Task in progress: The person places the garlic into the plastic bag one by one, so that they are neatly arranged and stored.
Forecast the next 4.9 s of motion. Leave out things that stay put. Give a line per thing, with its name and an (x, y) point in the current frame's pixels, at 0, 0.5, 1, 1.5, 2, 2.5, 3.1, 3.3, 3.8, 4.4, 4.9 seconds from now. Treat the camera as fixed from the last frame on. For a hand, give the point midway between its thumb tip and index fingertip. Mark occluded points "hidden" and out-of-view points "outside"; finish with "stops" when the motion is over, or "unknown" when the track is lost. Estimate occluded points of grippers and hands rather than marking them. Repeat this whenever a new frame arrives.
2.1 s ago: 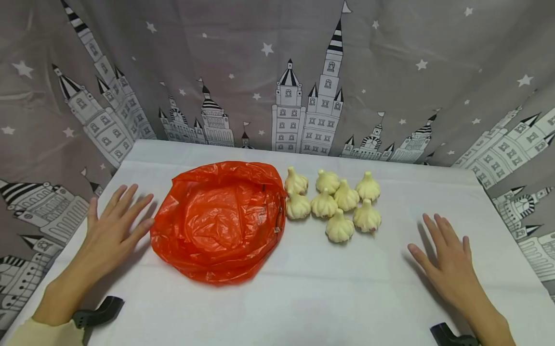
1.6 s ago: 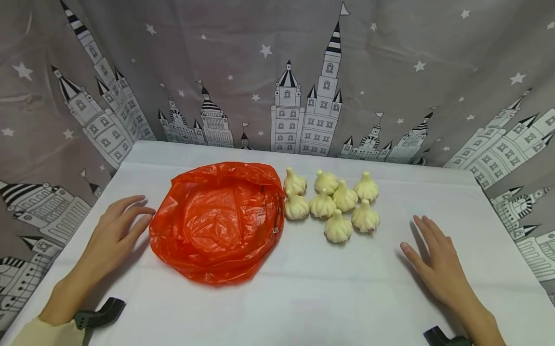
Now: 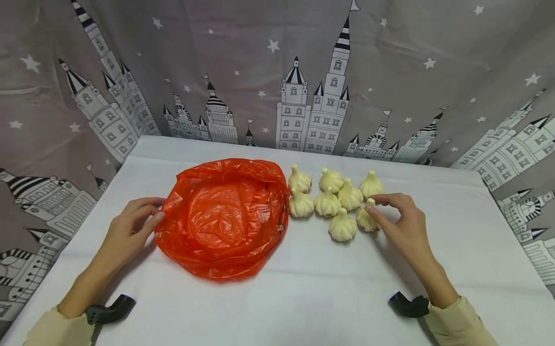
white garlic bulb: (368, 218) (369, 218) (378, 210) (383, 197) (364, 186) (324, 173) (287, 165) (276, 164) (246, 163) (210, 177) (204, 189)
right hand: (359, 203) (363, 203) (372, 195) (377, 181) (357, 169) (316, 157) (277, 148) (266, 147) (231, 146) (192, 162) (187, 175)

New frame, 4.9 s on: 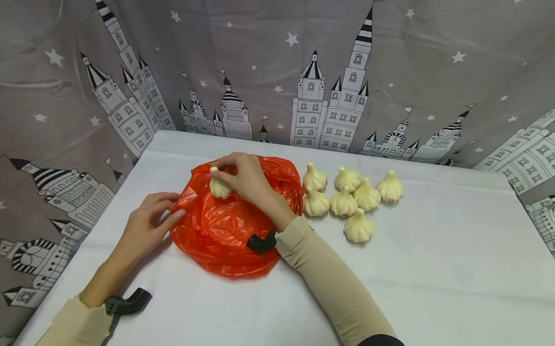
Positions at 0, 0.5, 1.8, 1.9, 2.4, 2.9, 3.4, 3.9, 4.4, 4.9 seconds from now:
right hand: (203, 171) (206, 167) (234, 171) (239, 173) (274, 179) (337, 185) (360, 185) (349, 207) stops

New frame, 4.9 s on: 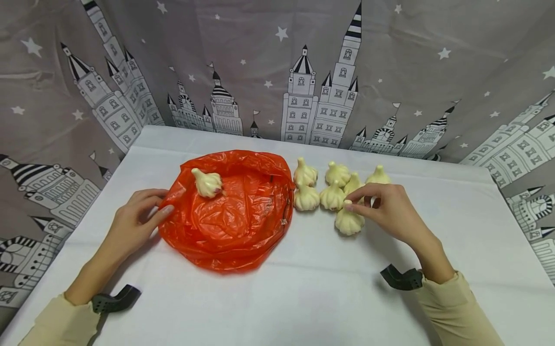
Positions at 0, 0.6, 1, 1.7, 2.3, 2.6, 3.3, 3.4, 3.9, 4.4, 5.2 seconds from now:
white garlic bulb: (349, 220) (338, 213) (329, 205) (283, 186) (261, 183) (246, 185) (213, 192) (209, 194) (200, 205) stops
right hand: (336, 204) (326, 196) (318, 189) (273, 170) (247, 166) (231, 169) (192, 177) (188, 179) (178, 191) (180, 187) (193, 184)

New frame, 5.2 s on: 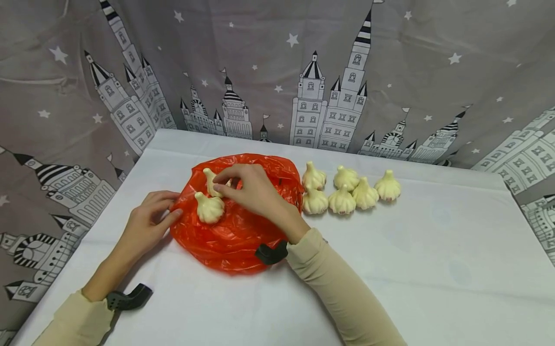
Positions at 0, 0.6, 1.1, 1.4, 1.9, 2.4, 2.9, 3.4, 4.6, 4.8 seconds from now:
white garlic bulb: (388, 186) (388, 186) (388, 186) (388, 186) (388, 186) (388, 186) (388, 186) (388, 186) (398, 182) (410, 177)
right hand: (205, 185) (224, 187) (241, 187) (255, 185) (286, 178) (321, 165) (360, 163) (382, 160) (389, 167) (402, 162)

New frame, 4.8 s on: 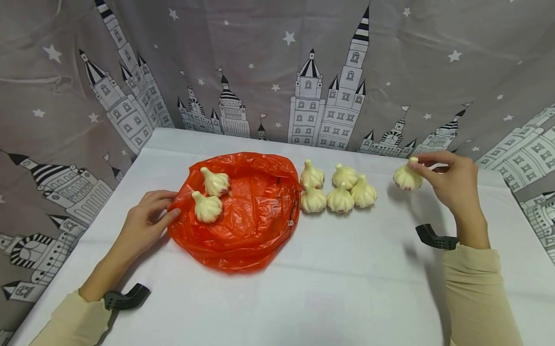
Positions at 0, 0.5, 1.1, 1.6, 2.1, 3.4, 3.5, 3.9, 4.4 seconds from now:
white garlic bulb: (408, 176) (408, 173) (392, 171) (370, 166) (357, 168) (270, 178) (265, 180) (252, 192) (235, 211)
right hand: (400, 160) (402, 158) (385, 157) (364, 152) (350, 153) (255, 164) (249, 165) (234, 178) (214, 199)

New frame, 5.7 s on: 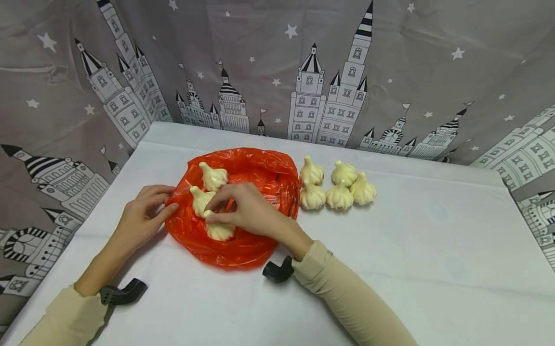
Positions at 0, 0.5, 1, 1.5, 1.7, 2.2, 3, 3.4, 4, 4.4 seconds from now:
right hand: (197, 216) (205, 204) (213, 198) (222, 196) (228, 194) (247, 194) (296, 176) (323, 171) (352, 163) (353, 169)

